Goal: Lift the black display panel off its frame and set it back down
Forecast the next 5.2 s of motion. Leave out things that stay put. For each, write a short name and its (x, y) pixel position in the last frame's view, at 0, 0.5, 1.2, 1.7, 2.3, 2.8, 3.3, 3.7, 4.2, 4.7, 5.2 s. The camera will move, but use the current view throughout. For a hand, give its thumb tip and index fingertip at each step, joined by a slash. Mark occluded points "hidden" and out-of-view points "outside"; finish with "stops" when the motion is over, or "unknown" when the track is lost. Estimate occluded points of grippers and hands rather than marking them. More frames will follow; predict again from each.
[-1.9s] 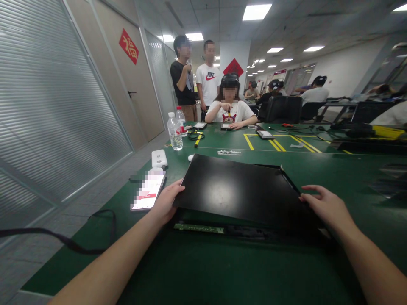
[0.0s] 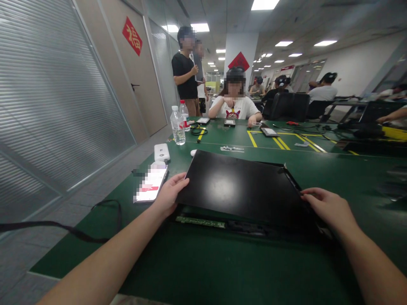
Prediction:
left hand: (192, 181)/(191, 175) (192, 182)/(194, 176) (191, 182)/(194, 175) (192, 181)/(194, 173) (193, 180)/(194, 172) (191, 185)/(191, 178) (191, 189)/(191, 183) (194, 192)/(191, 184) stops

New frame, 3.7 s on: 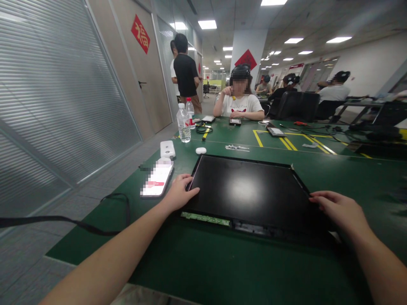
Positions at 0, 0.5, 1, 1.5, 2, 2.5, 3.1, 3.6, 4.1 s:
left hand: (198, 188)/(196, 181) (199, 188)/(196, 179) (199, 189)/(195, 181) (199, 190)/(195, 180) (198, 190)/(195, 181) (198, 191)/(196, 181) (199, 191)/(196, 179) (198, 208)/(207, 193) (195, 212)/(207, 199)
right hand: (316, 196)/(311, 197) (316, 197)/(311, 197) (316, 196)/(311, 197) (316, 197)/(311, 198) (315, 197)/(311, 198) (314, 197)/(311, 198) (314, 196)/(311, 199) (314, 195)/(311, 196) (303, 200)/(299, 193)

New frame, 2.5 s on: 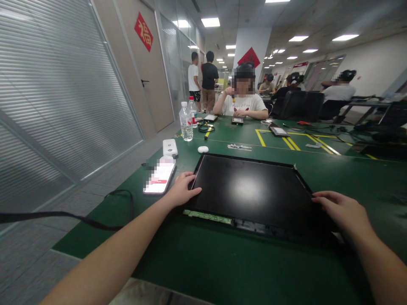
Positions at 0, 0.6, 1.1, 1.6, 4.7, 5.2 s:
left hand: (200, 189)/(198, 179) (201, 189)/(198, 178) (200, 206)/(209, 192) (197, 210)/(209, 197) (191, 183)/(194, 180) (193, 175)/(197, 171)
right hand: (317, 197)/(314, 199) (317, 197)/(314, 199) (317, 195)/(314, 196) (306, 200)/(301, 193) unknown

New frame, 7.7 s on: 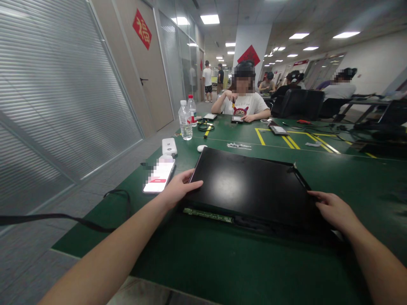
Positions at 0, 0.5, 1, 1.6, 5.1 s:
left hand: (207, 182)/(205, 171) (207, 185)/(205, 171) (205, 182)/(202, 168) (204, 182)/(202, 162) (203, 194)/(202, 180)

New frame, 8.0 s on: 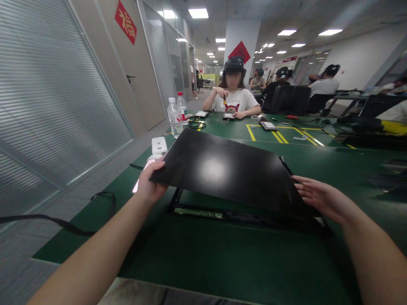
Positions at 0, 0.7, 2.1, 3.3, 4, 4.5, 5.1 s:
black display panel: (229, 171) (231, 172) (238, 177) stops
left hand: (166, 163)/(176, 152) (176, 168)/(184, 156) (186, 176)/(190, 165) (188, 177)/(192, 167) (189, 177)/(193, 168) (188, 178)/(193, 168) (188, 171)/(191, 168)
right hand: (300, 185)/(292, 178) (303, 184)/(302, 180) (305, 184)/(306, 182) (306, 184)/(306, 184) (305, 184)/(304, 186) stops

